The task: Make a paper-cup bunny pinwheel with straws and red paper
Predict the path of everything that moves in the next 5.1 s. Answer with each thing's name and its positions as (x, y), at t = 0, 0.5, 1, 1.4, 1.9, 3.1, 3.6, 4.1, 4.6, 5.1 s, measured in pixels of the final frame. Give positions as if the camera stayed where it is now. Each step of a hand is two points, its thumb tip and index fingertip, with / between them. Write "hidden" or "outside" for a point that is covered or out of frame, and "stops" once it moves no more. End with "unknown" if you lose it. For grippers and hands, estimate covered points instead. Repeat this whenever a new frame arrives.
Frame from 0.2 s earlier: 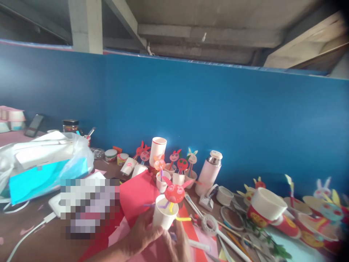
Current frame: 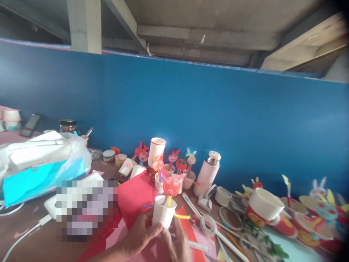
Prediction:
paper cup with straws and red bunny: (164, 213) (165, 210) (164, 210) (164, 211) (173, 210) (160, 220) (157, 224) (157, 224) (162, 219) (172, 210)
left hand: (164, 222)/(170, 214) (165, 216)/(170, 212) (165, 216)/(170, 210) (165, 218)/(171, 214) (160, 206)/(165, 202) (162, 204)/(160, 205) (160, 206)/(156, 215) (163, 204)/(160, 210) (157, 198)/(159, 204) (160, 200)/(161, 201)

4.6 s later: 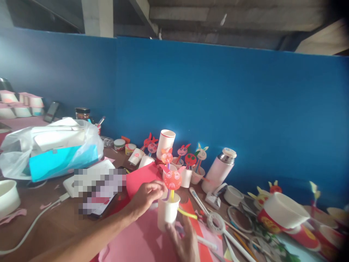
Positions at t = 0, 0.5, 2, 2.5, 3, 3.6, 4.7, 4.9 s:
paper cup with straws and red bunny: (168, 210) (179, 203) (179, 204) (185, 198) (177, 200) (178, 190) (191, 202) (200, 201)
left hand: (165, 191)/(166, 196) (168, 192)/(169, 194) (165, 190)/(167, 190) (172, 207)/(173, 210) (175, 211)/(177, 198) (176, 200)/(177, 189) (185, 210)/(186, 196) (179, 198)/(180, 192)
right hand: (170, 223)/(174, 207) (181, 213)/(184, 201) (180, 216)/(182, 202) (186, 209)/(186, 199) (178, 215)/(181, 200) (213, 198)/(208, 195) (206, 201)/(201, 201) (213, 200)/(208, 200)

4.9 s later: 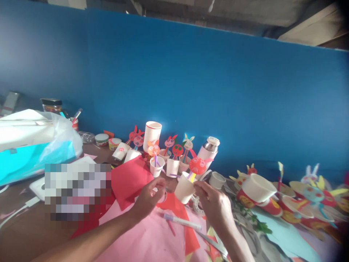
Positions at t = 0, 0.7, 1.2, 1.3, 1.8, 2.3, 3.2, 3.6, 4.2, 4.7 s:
paper cup with straws and red bunny: (185, 189) (185, 191) (183, 189) (182, 186) (183, 181) (184, 183) (184, 182) (184, 183) (205, 190) (219, 190)
left hand: (164, 189)/(166, 183) (163, 186)/(163, 190) (162, 187)/(162, 190) (161, 187)/(163, 190) (162, 187)/(163, 191) (161, 187)/(162, 191) (165, 193)/(167, 200) (164, 193)/(165, 201) stops
right hand: (197, 187)/(193, 188) (195, 188)/(191, 187) (192, 184)/(188, 183) (192, 182)/(188, 180) (192, 177)/(189, 170) (197, 179)/(193, 176) (201, 188)/(196, 185) (193, 176)/(189, 174) (216, 187)/(213, 185) (230, 189)/(227, 187)

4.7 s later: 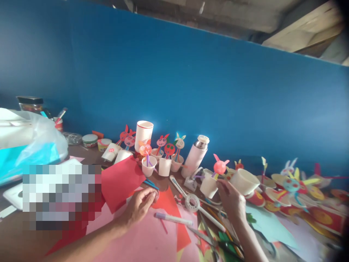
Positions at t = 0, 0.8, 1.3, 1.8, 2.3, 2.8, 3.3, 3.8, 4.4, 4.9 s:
paper cup with straws and red bunny: (209, 186) (192, 189) (161, 183) (160, 180) (161, 181) (163, 180) (164, 185) (162, 182) (164, 182) (174, 182)
left hand: (155, 193)/(156, 201) (155, 192)/(154, 202) (146, 184)/(149, 187) (147, 185)/(150, 190) (148, 184)/(151, 191) (149, 184)/(151, 193) (148, 183)/(151, 192) stops
right hand: (220, 184)/(217, 183) (205, 191)/(202, 188) (169, 178)/(167, 179) (168, 175)/(166, 175) (169, 178)/(167, 175) (173, 179)/(170, 179) (172, 179)/(168, 176) (170, 177)/(168, 178) (172, 179)/(170, 174) (180, 178)/(178, 179)

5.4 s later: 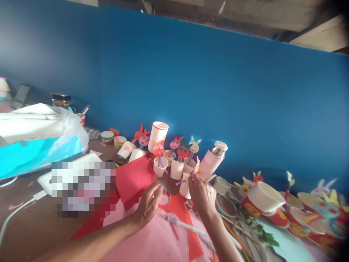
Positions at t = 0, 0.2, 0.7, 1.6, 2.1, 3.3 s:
white and purple pen: (186, 226) (186, 226) (186, 226) (186, 224) (190, 221) (201, 222)
large pink paper sheet: (155, 241) (155, 241) (155, 241) (155, 241) (155, 241) outside
left hand: (164, 185)/(165, 195) (164, 185)/(164, 195) (164, 186)/(165, 196) (171, 197)/(171, 207) (170, 195)/(171, 206) (172, 224)/(171, 227)
right hand: (191, 179)/(190, 181) (188, 177)/(187, 176) (192, 178)/(190, 172) (191, 227)/(187, 222) (195, 223)/(191, 223) (202, 221)/(201, 223)

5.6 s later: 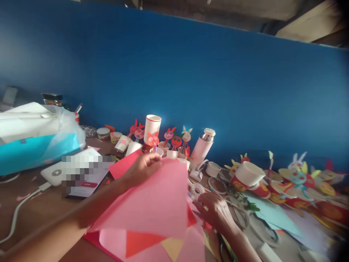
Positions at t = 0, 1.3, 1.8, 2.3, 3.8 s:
white and purple pen: hidden (188, 201) (188, 201) (188, 201) (191, 191)
large pink paper sheet: (153, 202) (154, 226) stops
small white glue tube: hidden (150, 174) (145, 165) hidden (132, 199)
left hand: (163, 162)/(162, 166) (148, 178)/(148, 177) (148, 165)/(142, 168) unknown
right hand: (197, 200)/(201, 205) (192, 203)/(197, 210) (192, 202)/(197, 211) (190, 203)/(196, 211) (197, 196)/(199, 199)

